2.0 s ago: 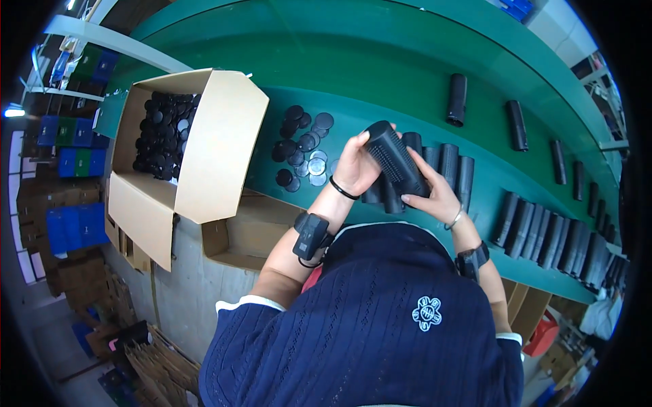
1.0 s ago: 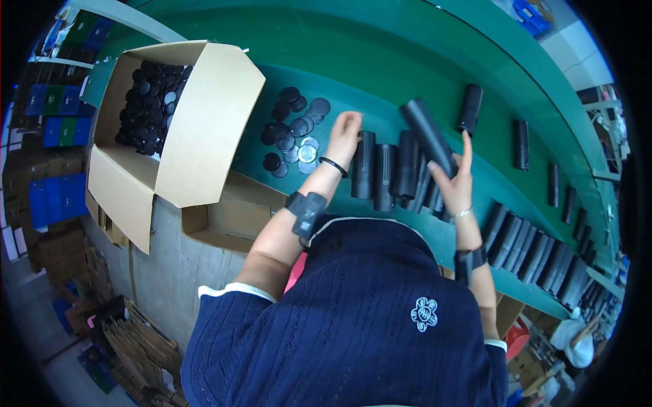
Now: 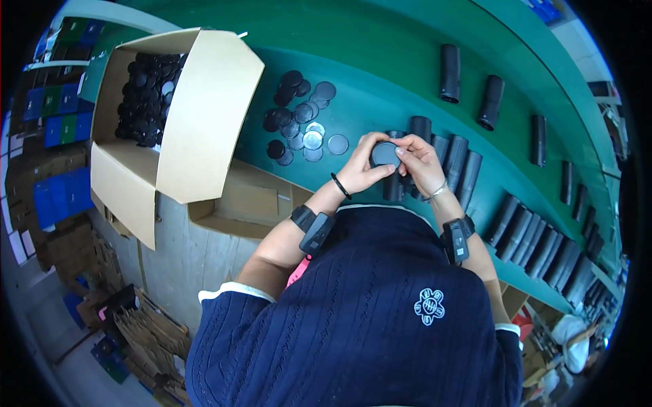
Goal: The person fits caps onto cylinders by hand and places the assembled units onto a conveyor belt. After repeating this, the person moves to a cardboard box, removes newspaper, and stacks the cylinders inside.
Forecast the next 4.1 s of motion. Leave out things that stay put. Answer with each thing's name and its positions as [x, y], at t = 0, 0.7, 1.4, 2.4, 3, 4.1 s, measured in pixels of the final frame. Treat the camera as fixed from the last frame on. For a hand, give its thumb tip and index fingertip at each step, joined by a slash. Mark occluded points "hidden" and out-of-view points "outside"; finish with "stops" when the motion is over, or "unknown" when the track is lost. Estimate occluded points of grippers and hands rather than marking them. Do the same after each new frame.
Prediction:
black cylinder: [385, 158] [432, 53] [455, 75] stops
black cylinder: [393, 183] [392, 169] [403, 156] [380, 161] [362, 165] [424, 58]
black cylinder: [420, 134] [420, 134] [420, 134] [420, 134] [420, 134] [402, 150]
left hand: [392, 169]/[386, 137] [391, 139]/[375, 121] [400, 174]/[395, 138] [389, 170]/[385, 140] [366, 157]/[371, 145] [411, 143]/[395, 108]
right hand: [398, 149]/[392, 142] [407, 75]/[428, 58] [412, 150]/[402, 139] [403, 155]/[396, 143] [380, 149]/[375, 146] [422, 80]/[437, 59]

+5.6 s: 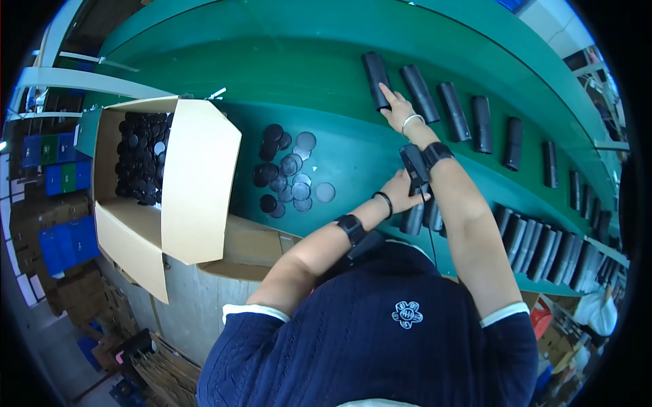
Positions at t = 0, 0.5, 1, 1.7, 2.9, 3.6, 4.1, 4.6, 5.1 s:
black cylinder: [377, 81] [432, 107] stops
black cylinder: [414, 211] [391, 179] [381, 185] [345, 131] [375, 90] stops
black cylinder: [433, 212] [433, 212] [433, 212] [433, 212] [407, 197] [390, 208] [390, 195] [387, 214] [380, 215]
left hand: [422, 199]/[411, 166] [389, 198]/[389, 160] [380, 187]/[373, 164] [348, 119]/[336, 105] [411, 213]/[406, 178] [391, 210]/[391, 183] [396, 193]/[391, 169] [389, 201]/[394, 173] [379, 213]/[388, 180]
right hand: [381, 108]/[381, 87] [409, 168]/[398, 161] [400, 184]/[391, 171] [410, 194]/[407, 190] [422, 187]/[417, 175] [404, 194]/[396, 189] [401, 181]/[396, 177] [407, 190]/[401, 181] [399, 201]/[397, 188]

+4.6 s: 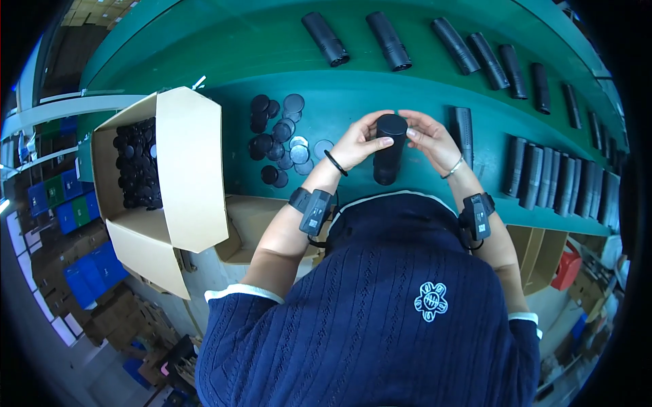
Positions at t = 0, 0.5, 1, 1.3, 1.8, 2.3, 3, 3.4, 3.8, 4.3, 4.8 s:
black cylinder: [388, 148] [382, 151] [370, 155] [380, 147] [288, 38] [309, 11] [293, 29] stops
black cylinder: [463, 139] [463, 139] [463, 139] [463, 139] [459, 139] [465, 144] [416, 125] [400, 137] [397, 108] [235, 29] [234, 32]
left hand: [393, 142]/[393, 113] [385, 156]/[388, 121] [374, 146]/[377, 131] [390, 156]/[381, 119] [301, 42]/[278, 30] [320, 34]/[305, 9] [418, 154]/[421, 112] [413, 163]/[415, 130] [390, 121]/[380, 91] [244, 40]/[219, 24] [240, 41]/[218, 29]
right hand: [410, 128]/[403, 120] [404, 141]/[400, 129] [385, 138]/[384, 134] [394, 124]/[393, 123] [460, 146]/[477, 129] [457, 150]/[473, 136] [428, 142]/[429, 121] [422, 139]/[415, 129] [412, 121]/[405, 109] [445, 265]/[444, 263] [444, 262]/[445, 250]

